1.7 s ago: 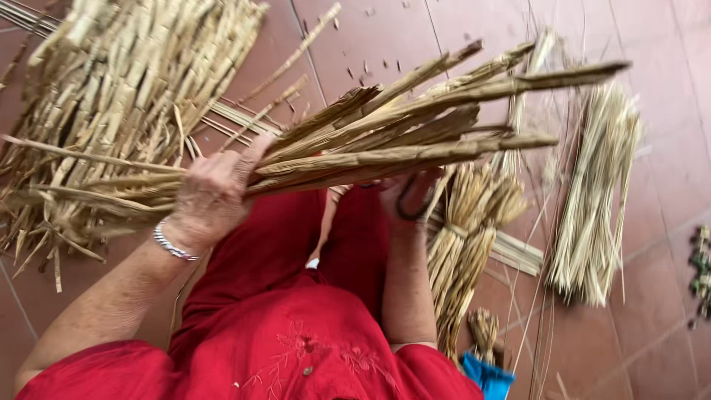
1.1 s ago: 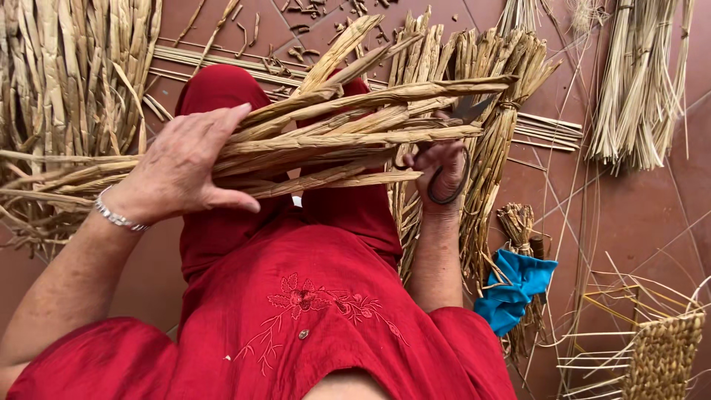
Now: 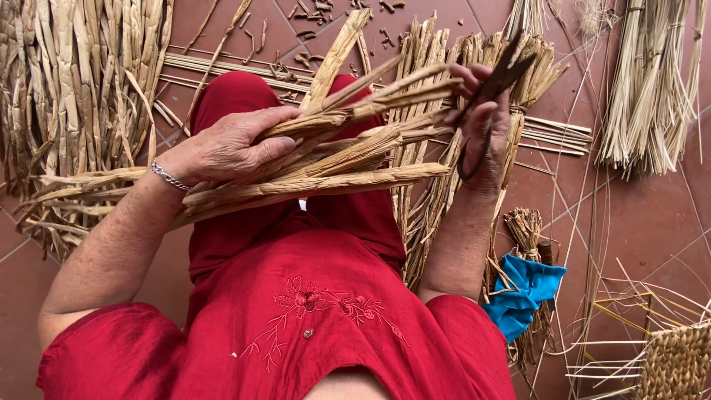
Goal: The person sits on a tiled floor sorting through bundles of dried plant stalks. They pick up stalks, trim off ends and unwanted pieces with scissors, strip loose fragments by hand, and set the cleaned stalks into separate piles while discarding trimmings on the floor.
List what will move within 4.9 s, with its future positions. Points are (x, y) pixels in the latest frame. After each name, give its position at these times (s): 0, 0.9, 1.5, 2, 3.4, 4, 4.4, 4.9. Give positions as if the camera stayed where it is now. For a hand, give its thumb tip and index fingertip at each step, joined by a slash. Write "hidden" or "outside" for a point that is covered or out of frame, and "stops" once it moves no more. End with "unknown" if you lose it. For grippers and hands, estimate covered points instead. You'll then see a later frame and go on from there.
bundle of dried stalks: (267, 167) (290, 164) (270, 177) (256, 187) (239, 185) (234, 178) stops
black metal scissors: (489, 98) (471, 92) (489, 118) (439, 179) (442, 128) (394, 146) stops
left hand: (290, 146)/(303, 111) (324, 124)/(340, 112) (346, 136)/(354, 108) (340, 185)/(357, 88) (345, 184)/(344, 147) (345, 150)/(343, 131) (343, 151)/(345, 133) (337, 153)/(342, 137)
right hand: (494, 105)/(478, 67) (484, 92)/(456, 62) (486, 125)/(471, 92) (402, 181)/(420, 159) (405, 127)/(425, 112) (390, 157)/(382, 131) (383, 149)/(384, 139) (380, 144)/(388, 133)

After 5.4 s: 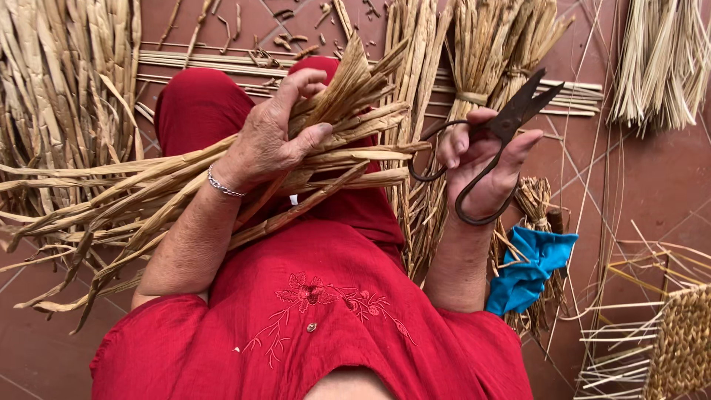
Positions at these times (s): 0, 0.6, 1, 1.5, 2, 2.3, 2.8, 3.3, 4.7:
black metal scissors: (500, 131) (434, 135) (439, 133) (417, 161) (416, 182) (402, 168) (397, 162) (404, 151) (440, 171)
left hand: (326, 129)/(320, 84) (329, 162)/(325, 93) (330, 146)/(327, 96) (322, 142)/(321, 93) (321, 136)/(320, 92) (324, 142)/(323, 95) (327, 147)/(325, 95) (325, 148)/(325, 93) (287, 217)/(290, 172)
right hand: (547, 135)/(475, 117) (414, 132)/(411, 136) (428, 124)/(415, 133) (407, 170)/(409, 146) (404, 195)/(406, 170) (388, 171)/(390, 157) (384, 158)/(394, 167) (401, 155)/(392, 164) (411, 163)/(423, 158)

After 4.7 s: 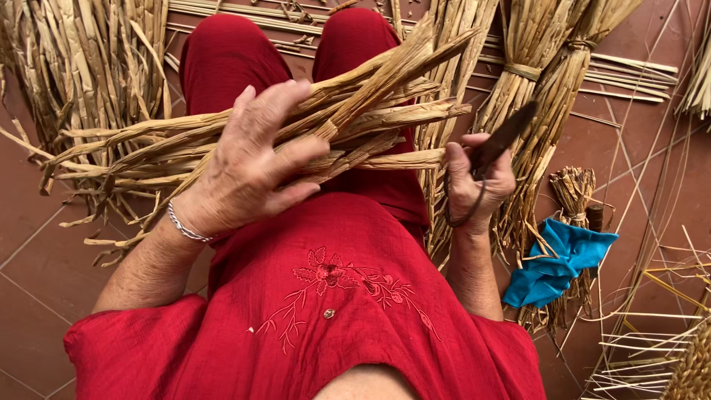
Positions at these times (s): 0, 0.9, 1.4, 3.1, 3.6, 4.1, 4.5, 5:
bundle of dried stalks: (244, 139) (276, 129) (271, 135) hidden hidden outside outside outside
black metal scissors: (484, 156) (528, 97) (470, 118) (530, 62) hidden hidden hidden (387, 73)
left hand: (316, 191)/(323, 143) (379, 186)/(377, 177) (407, 169)/(439, 134) unknown
right hand: (452, 144)/(466, 140) (517, 94)/(523, 62) (443, 116)/(451, 84) (495, 73)/(508, 42) (370, 58)/(381, 43) (409, 9)/(416, 0) outside outside

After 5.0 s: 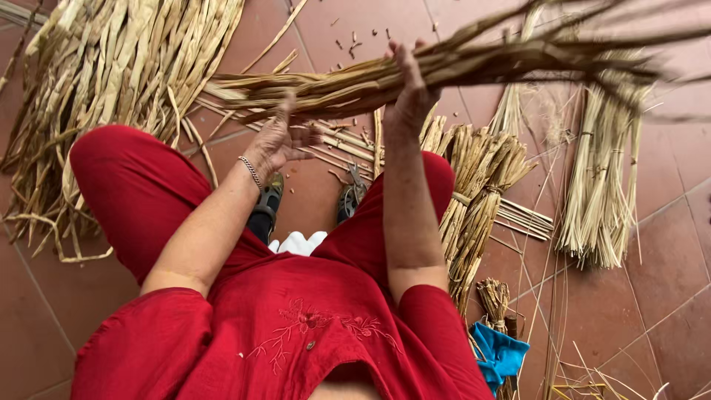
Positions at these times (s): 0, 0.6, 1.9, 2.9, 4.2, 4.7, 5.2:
bundle of dried stalks: (411, 72) (386, 6) (360, 58) (270, 94) (300, 75) (316, 99) (321, 128)
black metal scissors: (358, 183) (358, 183) (358, 183) (358, 183) (412, 185) (420, 173) (443, 191)
left hand: (294, 86)/(314, 109) (382, 35)/outside (308, 77)/(325, 49) (307, 94)/(305, 70) (309, 100)/(305, 82) (317, 127)/(313, 101) (321, 153)/(320, 129)
right hand: (403, 45)/(422, 34) outside (402, 2)/outside (378, 182)/(381, 184) (401, 180)/(402, 162) (410, 187)/(402, 163) (426, 196)/(423, 174)

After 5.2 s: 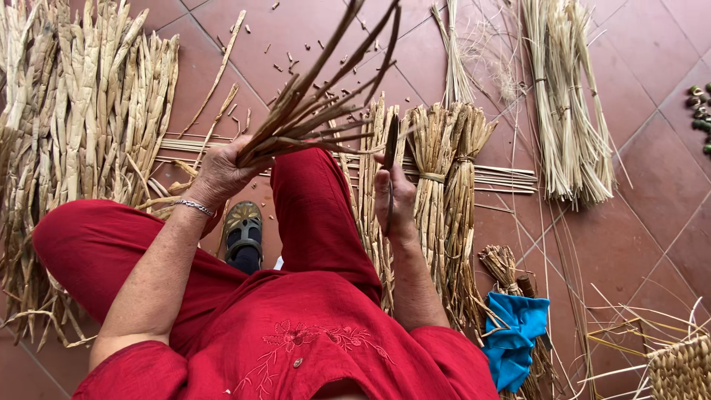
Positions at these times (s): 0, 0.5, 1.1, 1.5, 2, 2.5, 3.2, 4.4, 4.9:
bundle of dried stalks: (267, 139) (292, 164) (289, 160) (289, 164) (288, 169) (290, 170) (297, 172) (280, 155) (236, 111)
black metal scissors: (391, 161) (453, 154) (445, 164) (417, 168) (420, 175) (438, 154) (435, 118) (470, 137) (417, 200)
left hand: (273, 162)/(267, 141) (288, 190)/(288, 163) (284, 187)/(287, 161) (284, 191)/(287, 164) (287, 194)/(292, 174) (289, 197)/(293, 176) (289, 198)/(293, 179) (290, 177)/(281, 160) (258, 123)/(253, 114)
right hand: (380, 172)/(377, 155) (436, 158)/(451, 121) (442, 171)/(435, 154) (408, 166)/(406, 159) (400, 174)/(410, 143) (430, 159)/(424, 149) (427, 130)/(428, 120) (467, 155)/(447, 124) (419, 198)/(396, 198)

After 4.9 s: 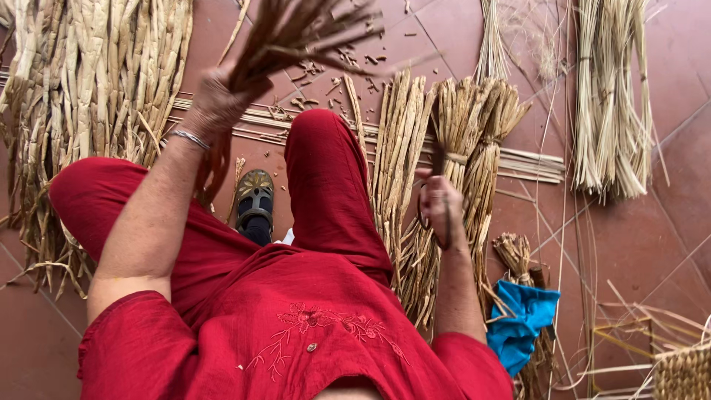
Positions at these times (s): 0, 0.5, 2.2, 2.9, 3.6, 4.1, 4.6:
bundle of dried stalks: (250, 67) (446, 103) (346, 100) stops
black metal scissors: (438, 178) (379, 252) (397, 86) (384, 73) (424, 98) (412, 68) (387, 57)
long loose dried stalk: (235, 31) (235, 31) (235, 31) (235, 31) (210, 121) (195, 176) (194, 188)
short loose dried stalk: (228, 84) (228, 84) (228, 84) (230, 67) (214, 141) (203, 191) (226, 197)
left hand: (274, 82)/(268, 71) (432, 98)/(434, 94) (160, 94)/(166, 99) (228, 94)/(225, 94) unknown
right hand: (440, 176)/(415, 174) (363, 247)/(369, 238) (394, 68)/(382, 63) (377, 68)/(367, 64) (421, 93)/(410, 90) (412, 58)/(401, 64) (378, 45)/(369, 49)

